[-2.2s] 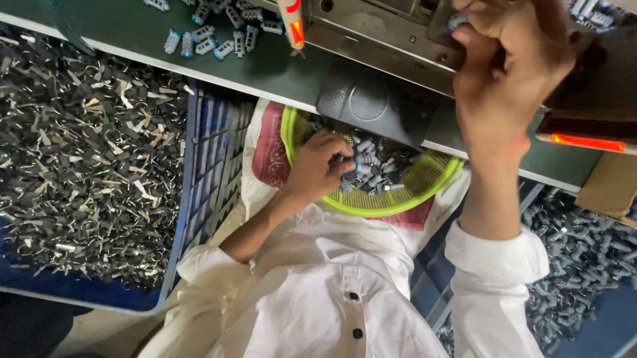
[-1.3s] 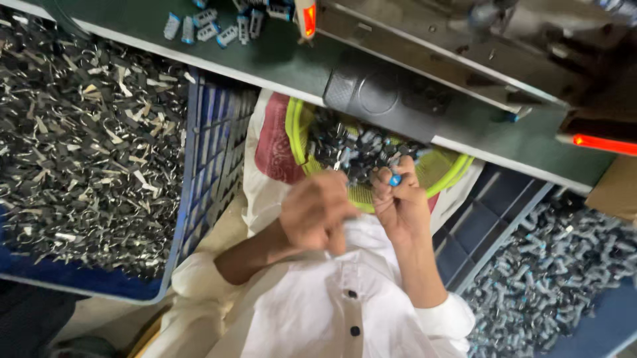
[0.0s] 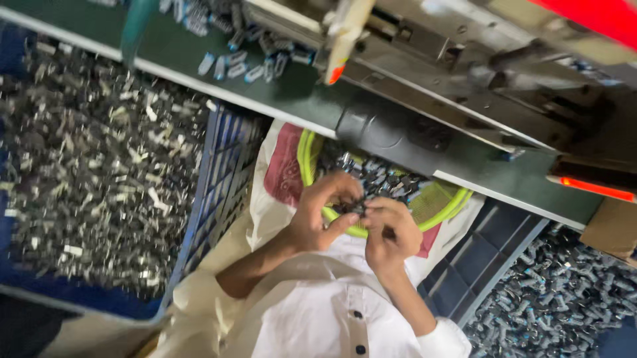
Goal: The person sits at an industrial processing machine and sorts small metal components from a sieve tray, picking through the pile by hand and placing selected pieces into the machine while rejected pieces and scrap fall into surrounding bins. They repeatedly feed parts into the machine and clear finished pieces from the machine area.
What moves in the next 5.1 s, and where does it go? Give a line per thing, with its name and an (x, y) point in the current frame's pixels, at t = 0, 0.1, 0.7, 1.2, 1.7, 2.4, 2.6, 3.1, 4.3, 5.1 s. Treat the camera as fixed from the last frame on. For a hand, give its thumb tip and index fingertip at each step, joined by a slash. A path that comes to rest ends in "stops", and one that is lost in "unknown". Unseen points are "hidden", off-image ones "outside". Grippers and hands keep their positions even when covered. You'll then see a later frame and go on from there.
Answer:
grey and blue component: (358, 208) (360, 208) (439, 198) (487, 71) (473, 66) hidden hidden hidden hidden hidden
grey and blue component: hidden hidden hidden hidden (370, 193) (394, 205) (415, 190) hidden hidden hidden
grey and blue component: hidden hidden hidden hidden hidden hidden hidden (335, 221) (387, 199) (468, 70)
black metal strip: hidden hidden hidden hidden hidden (359, 230) (339, 194) hidden hidden hidden
left hand: (354, 215)/(353, 195) (360, 212)/(360, 200) (307, 205)/(315, 210) (368, 173)/(350, 157) (367, 200)/(370, 187) (371, 230)/(373, 218) (342, 199)/(345, 192) (332, 210)/(342, 220) (332, 219)/(329, 217) (385, 167)/(392, 158)
right hand: (366, 207)/(369, 207) (370, 210)/(375, 211) (445, 184)/(459, 189) (498, 79)/(509, 82) (435, 174)/(429, 171) (396, 201)/(410, 198) (417, 183)/(434, 184) (488, 69)/(489, 68) (378, 204)/(400, 199) (487, 102)/(478, 89)

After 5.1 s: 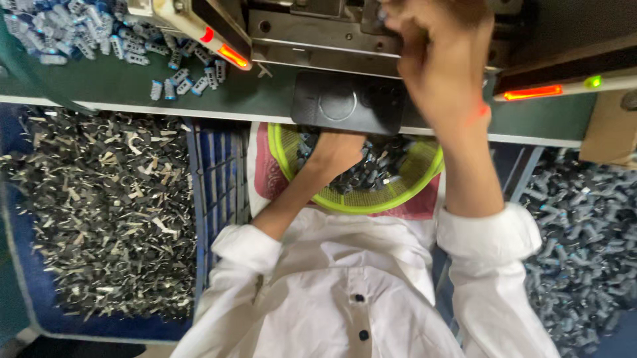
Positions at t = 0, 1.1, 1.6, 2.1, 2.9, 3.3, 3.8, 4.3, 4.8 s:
grey and blue component: hidden (395, 153) (347, 170) hidden hidden hidden hidden hidden hidden
grey and blue component: hidden hidden hidden hidden (374, 183) (378, 181) (424, 114) (403, 7) (408, 10)
grey and blue component: hidden hidden hidden hidden hidden hidden hidden (317, 188) (345, 178)
left hand: (364, 140)/(368, 130) (335, 175)/(333, 165) (284, 183)/(288, 181) (376, 153)/(380, 146) (361, 190)/(356, 176) (351, 186)/(360, 180) (336, 184)/(337, 175) (334, 194)/(332, 192) (348, 183)/(344, 173)
right hand: (416, 41)/(397, 29) (391, 149)/(419, 148) (364, 168)/(371, 165) (394, 167)/(399, 151) (379, 177)/(396, 176) (380, 180)/(389, 174) (416, 115)/(440, 107) (410, 28)/(406, 27) (363, 179)/(366, 173)

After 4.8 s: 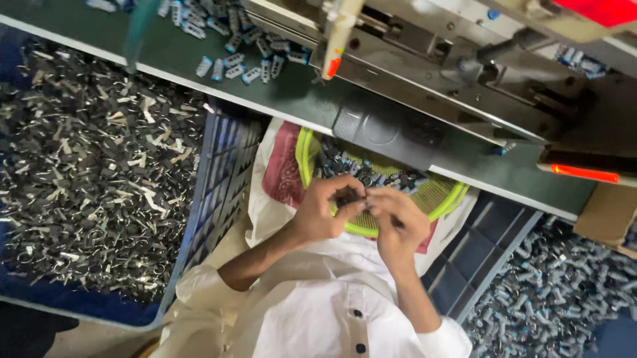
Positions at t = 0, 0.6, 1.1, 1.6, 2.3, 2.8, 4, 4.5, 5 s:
grey and blue component: (362, 200) (379, 204) hidden hidden hidden hidden hidden hidden hidden
grey and blue component: hidden hidden hidden hidden (393, 219) (383, 223) (382, 233) (389, 210) (473, 61)
black metal strip: hidden hidden hidden hidden (378, 223) (364, 232) (374, 228) (361, 202) hidden
left hand: (365, 206)/(365, 196) (277, 231)/(295, 213) (358, 205)/(356, 192) (371, 210)/(380, 203) (371, 221)/(381, 214) (357, 226)/(370, 222) (377, 228)/(387, 221) (361, 217)/(366, 196) (327, 202)/(333, 195)
right hand: (376, 205)/(382, 200) (380, 198)/(384, 195) (507, 86)/(512, 91) unknown

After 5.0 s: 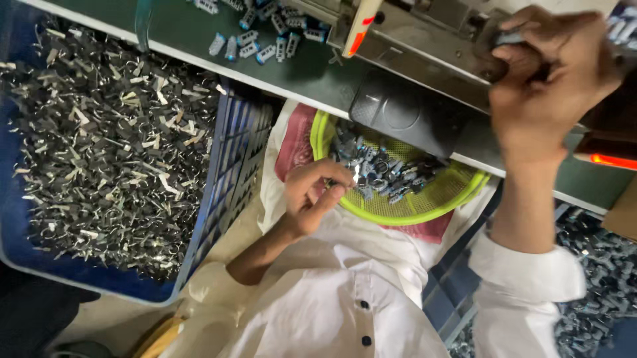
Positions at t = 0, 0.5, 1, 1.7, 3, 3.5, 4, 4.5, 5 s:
grey and blue component: (333, 184) (365, 190) (388, 192) hidden hidden hidden hidden hidden hidden
grey and blue component: hidden hidden hidden hidden (399, 203) (449, 163) (487, 42) stops
grey and blue component: hidden hidden hidden hidden hidden hidden (351, 210) (373, 193) (389, 200)
left hand: (341, 189)/(347, 182) (356, 198)/(356, 186) (362, 215)/(368, 204) (363, 176)/(362, 164) (385, 208)/(392, 202) (365, 190)/(371, 182) (376, 213)/(371, 219) (372, 202)/(367, 188) (373, 208)/(371, 199)
right hand: (525, 51)/(521, 49) (380, 178)/(381, 175) (385, 191)/(400, 188) (530, 59)/(527, 53) (399, 212)/(419, 204) (442, 166)/(473, 159) (525, 71)/(520, 52) (389, 198)/(391, 197) (388, 198)/(408, 199)

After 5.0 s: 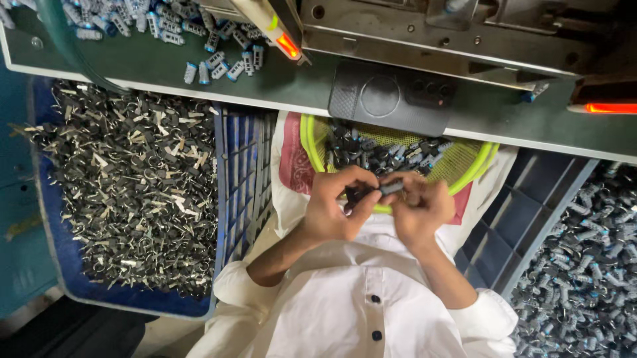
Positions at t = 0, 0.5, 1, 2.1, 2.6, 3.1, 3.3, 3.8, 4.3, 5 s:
grey and blue component: hidden hidden hidden hidden hidden hidden (405, 173) (426, 178) (444, 164) outside
left hand: (373, 198)/(370, 190) (356, 196)/(357, 185) (392, 157)/(391, 144) (341, 229)/(347, 212) (397, 181)/(387, 172) (403, 160)/(406, 149) (414, 182)/(408, 165) (411, 185)/(404, 174) (372, 178)/(371, 169) (357, 180)/(363, 176)
right hand: (392, 185)/(413, 182) (493, 59)/(494, 54) (486, 58)/(473, 49) (417, 170)/(424, 167) outside/(508, 2) (501, 81)/(485, 69) (419, 171)/(425, 156) (430, 182)/(447, 180) (438, 165)/(465, 148) (491, 28)/(482, 25)

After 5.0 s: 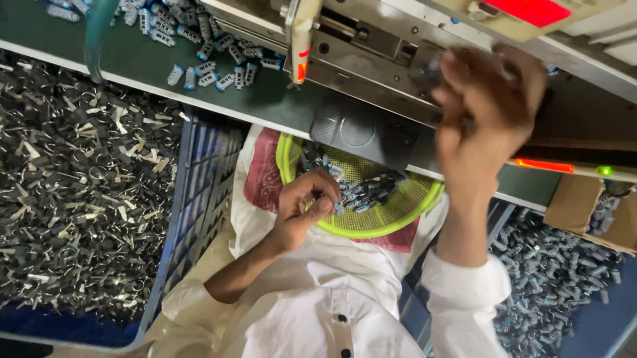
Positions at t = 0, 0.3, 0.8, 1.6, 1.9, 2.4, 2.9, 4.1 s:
grey and blue component: hidden hidden hidden hidden (345, 193) (371, 213) (388, 206) (432, 68)
black metal strip: hidden hidden hidden hidden hidden (344, 209) (326, 224) hidden
left hand: (328, 203)/(332, 200) (325, 201)/(330, 201) (325, 202)/(325, 203) (256, 196)/(278, 189) (307, 221)/(310, 207) (359, 219)/(354, 209) (331, 208)/(336, 204) (308, 215)/(311, 220)
right hand: (450, 94)/(445, 91) (457, 102)/(476, 92) (443, 71)/(454, 69) (329, 167)/(328, 146) (346, 191)/(350, 186) (366, 213)/(390, 215) (379, 211)/(391, 190) (448, 121)/(461, 124)

